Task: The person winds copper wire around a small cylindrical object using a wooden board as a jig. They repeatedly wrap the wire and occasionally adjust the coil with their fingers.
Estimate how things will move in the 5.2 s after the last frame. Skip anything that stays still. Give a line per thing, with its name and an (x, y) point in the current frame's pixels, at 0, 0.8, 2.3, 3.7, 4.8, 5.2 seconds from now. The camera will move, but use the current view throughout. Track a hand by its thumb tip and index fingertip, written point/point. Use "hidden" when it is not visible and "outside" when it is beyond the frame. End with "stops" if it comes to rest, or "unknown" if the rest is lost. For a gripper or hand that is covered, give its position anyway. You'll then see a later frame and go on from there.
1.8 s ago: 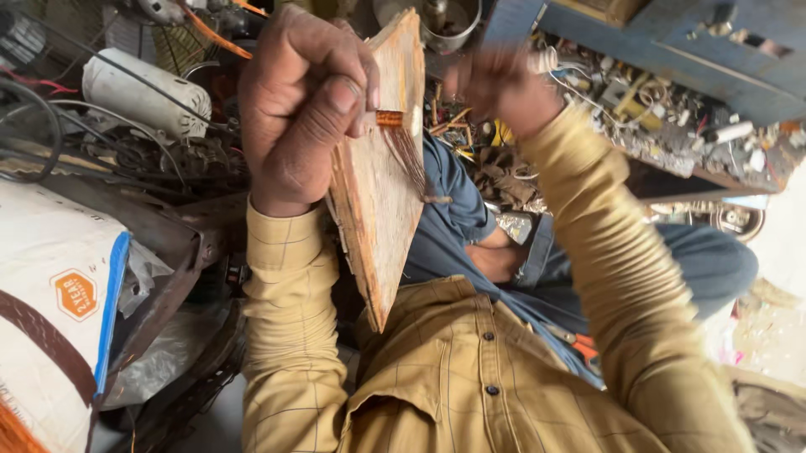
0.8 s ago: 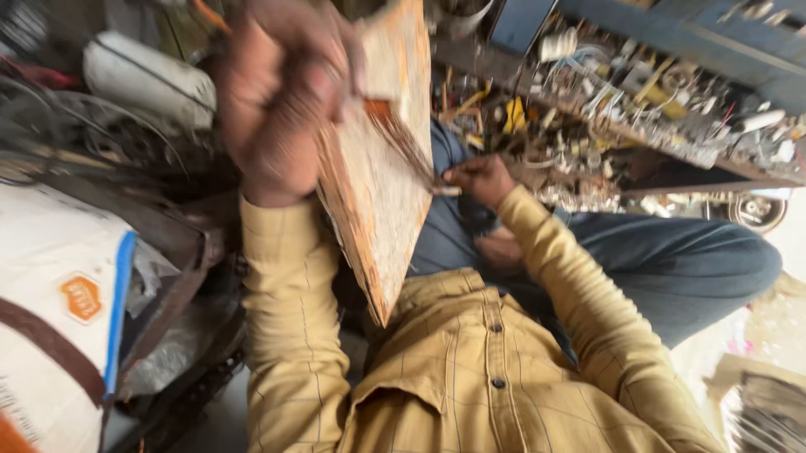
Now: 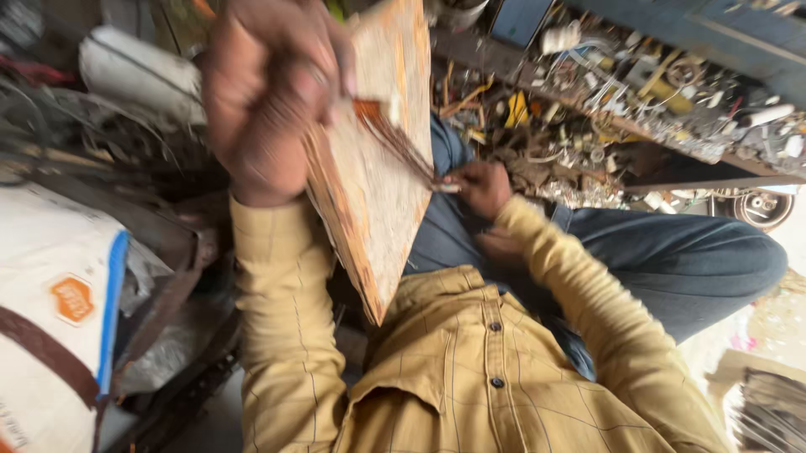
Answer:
wooden board jig with pegs: (371, 164) (365, 171) (395, 166) (330, 145) (398, 164) (392, 172)
copper wire coil: (394, 141) (387, 145) (418, 151) (318, 151) (409, 155) (407, 161)
left hand: (306, 79)/(316, 62) (295, 75)/(311, 56) (333, 82)/(341, 63) (188, 93)/(203, 104) (309, 88)/(310, 74) (307, 115)/(308, 79)
right hand: (447, 177)/(446, 173) (447, 163)/(444, 157) (442, 100)/(455, 112) (461, 122)/(459, 137) (584, 150)/(585, 135) (475, 212)/(470, 184)

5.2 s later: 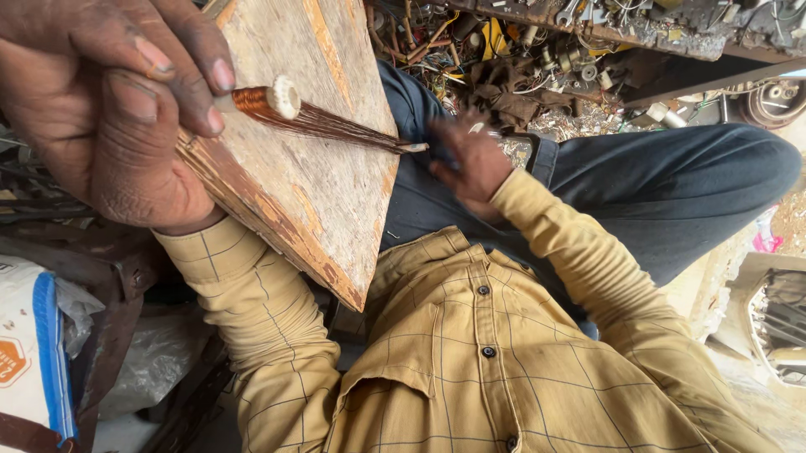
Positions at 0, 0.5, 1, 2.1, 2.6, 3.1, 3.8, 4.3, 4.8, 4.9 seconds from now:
wooden board jig with pegs: (300, 138) (315, 153) (302, 157) (287, 148) (290, 143) (275, 134) (272, 150) (285, 147) (285, 156) (284, 145)
copper wire coil: (315, 122) (331, 131) (332, 128) (311, 120) (312, 103) (293, 101) (301, 128) (306, 100) (306, 123) (297, 126)
left hand: (171, 90)/(154, 46) (192, 77)/(198, 37) (231, 59)/(251, 32) (182, 53)/(208, 29) (186, 32)/(227, 12) (116, 25)/(158, 25) (177, 77)/(202, 45) (199, 53)/(228, 29) (162, 79)/(182, 38) (117, 70)/(139, 58)
right hand: (447, 158)/(436, 128) (437, 197)/(429, 189) (409, 247)/(413, 253) (398, 25)/(397, 24) (428, 193)/(423, 189) (428, 155)/(439, 154) (388, 56)/(392, 53) (375, 163)/(347, 160) unknown

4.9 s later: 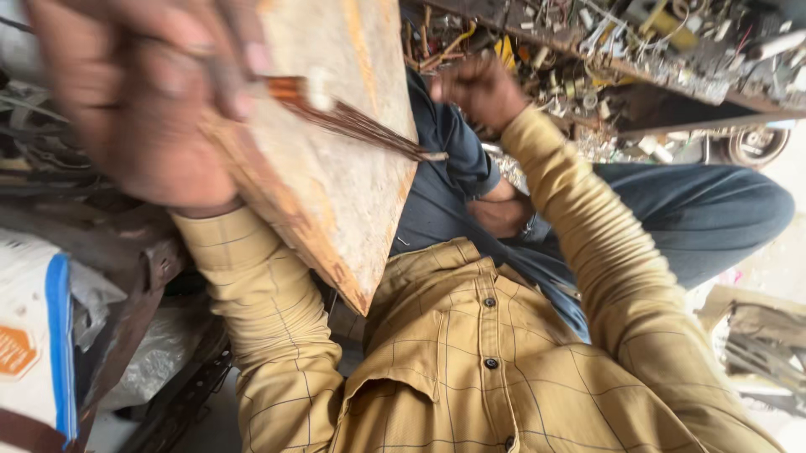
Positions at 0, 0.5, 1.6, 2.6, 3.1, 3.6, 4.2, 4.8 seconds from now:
wooden board jig with pegs: (330, 138) (317, 124) (343, 128) (371, 154) (342, 117) (340, 138) (381, 158) (358, 127)
copper wire coil: (346, 120) (330, 101) (374, 78) (410, 111) (372, 85) (369, 105) (415, 118) (389, 94)
left hand: (171, 39)/(192, 28) (120, 15)/(131, 1) outside/(293, 4) (329, 23)/(342, 14) outside (234, 1)/outside (315, 45)/(331, 19) outside/(294, 1)
right hand: (434, 91)/(434, 84) (443, 124)/(444, 127) (427, 194)/(419, 182) (446, 45)/(439, 47) (427, 198)/(419, 181) (436, 80)/(423, 74) (430, 59)/(450, 53) (439, 223)/(423, 211)

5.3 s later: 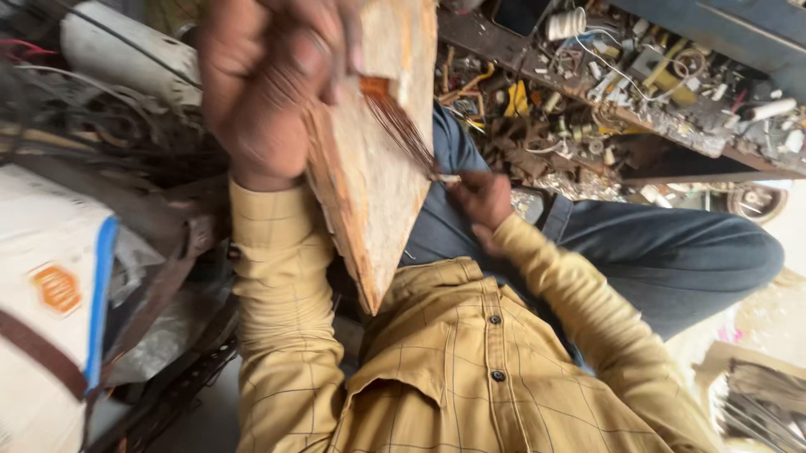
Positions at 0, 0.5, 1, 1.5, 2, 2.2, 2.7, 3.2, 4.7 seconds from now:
wooden board jig with pegs: (375, 145) (408, 160) (390, 146) (375, 142) (419, 167) (387, 148) (402, 146) (376, 142) (377, 138)
copper wire coil: (398, 123) (440, 138) (420, 123) (404, 123) (453, 144) (413, 136) (430, 116) (400, 120) (404, 120)
left hand: (306, 46)/(331, 22) (364, 72)/(374, 48) (329, 29)/(348, 52) (307, 52)/(332, 35) (388, 89)/(394, 66) (327, 65)/(339, 51) (353, 58)/(360, 38) (296, 32)/(312, 11) (313, 47)/(331, 26)
right hand: (448, 188)/(449, 180) (463, 45)/(459, 42) (440, 248)/(434, 240) (444, 165)/(447, 160) (458, 48)/(461, 63) (435, 121)/(450, 120) (447, 214)/(443, 210) (450, 208)/(451, 202) (454, 178)/(447, 178)

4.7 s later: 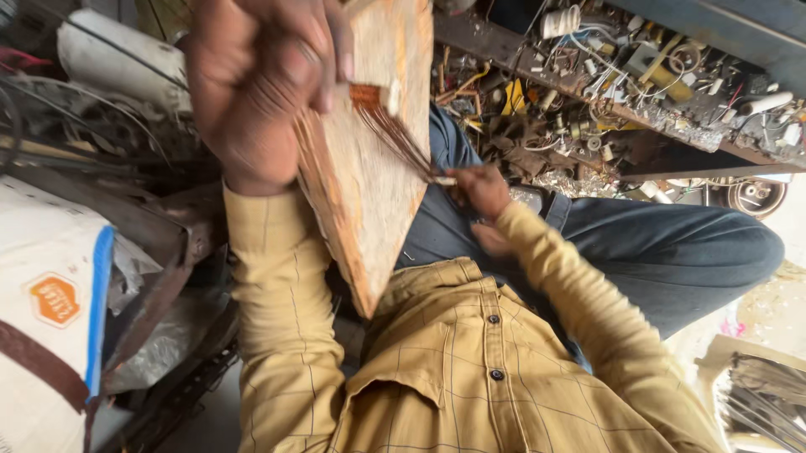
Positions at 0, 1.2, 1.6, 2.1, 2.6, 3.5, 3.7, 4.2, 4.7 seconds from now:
wooden board jig with pegs: (365, 151) (376, 152) (377, 150) (359, 136) (373, 146) (368, 160) (372, 156) (371, 144) (411, 173)
copper wire coil: (392, 132) (401, 132) (400, 134) (378, 116) (396, 124) (393, 135) (402, 136) (395, 121) (446, 150)
left hand: (296, 63)/(315, 41) (287, 50)/(309, 33) (278, 52)/(295, 33) (238, 6)/(251, 6) (278, 23)/(298, 19) (290, 70)/(293, 60) (302, 67)/(307, 67) (289, 29)/(296, 35) (378, 90)/(379, 75)
right hand: (451, 182)/(444, 183) (455, 200)/(465, 201) (481, 178)/(482, 162) (463, 202)/(453, 178) (443, 228)/(429, 219) (472, 169)/(466, 177) (462, 165)/(457, 175) (449, 201)/(443, 193) (446, 46)/(470, 57)

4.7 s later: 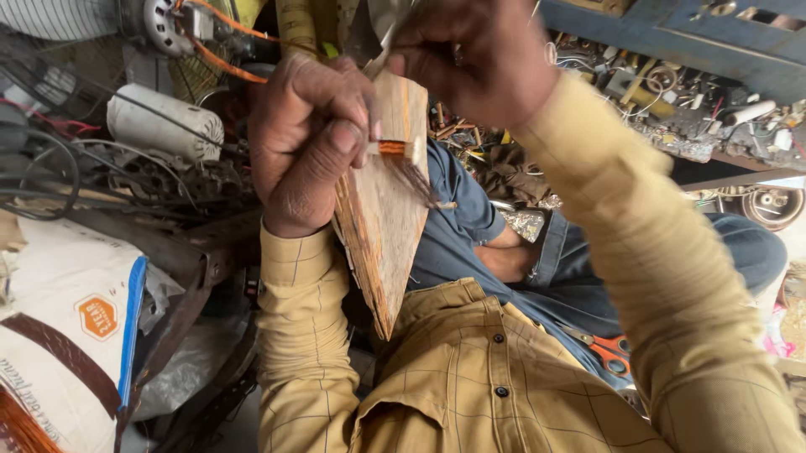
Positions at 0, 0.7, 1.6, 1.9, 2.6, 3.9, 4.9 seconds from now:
wooden board jig with pegs: (382, 195) (383, 187) (413, 182) (384, 165) (397, 176) (385, 180) (391, 211)
copper wire coil: (409, 174) (408, 166) (432, 166) (396, 157) (414, 164) (408, 158) (388, 181)
left hand: (344, 130)/(351, 119) (348, 118)/(355, 103) (334, 126)/(324, 110) (277, 106)/(272, 97) (304, 119)/(298, 107) (347, 109)/(359, 96) (319, 104)/(315, 87)
right hand: (423, 88)/(446, 95) (450, 142)/(446, 145) (387, 78)/(396, 72) (426, 189)/(436, 189) (417, 124)/(425, 115) (445, 255)/(438, 249) (325, 143)/(328, 127)

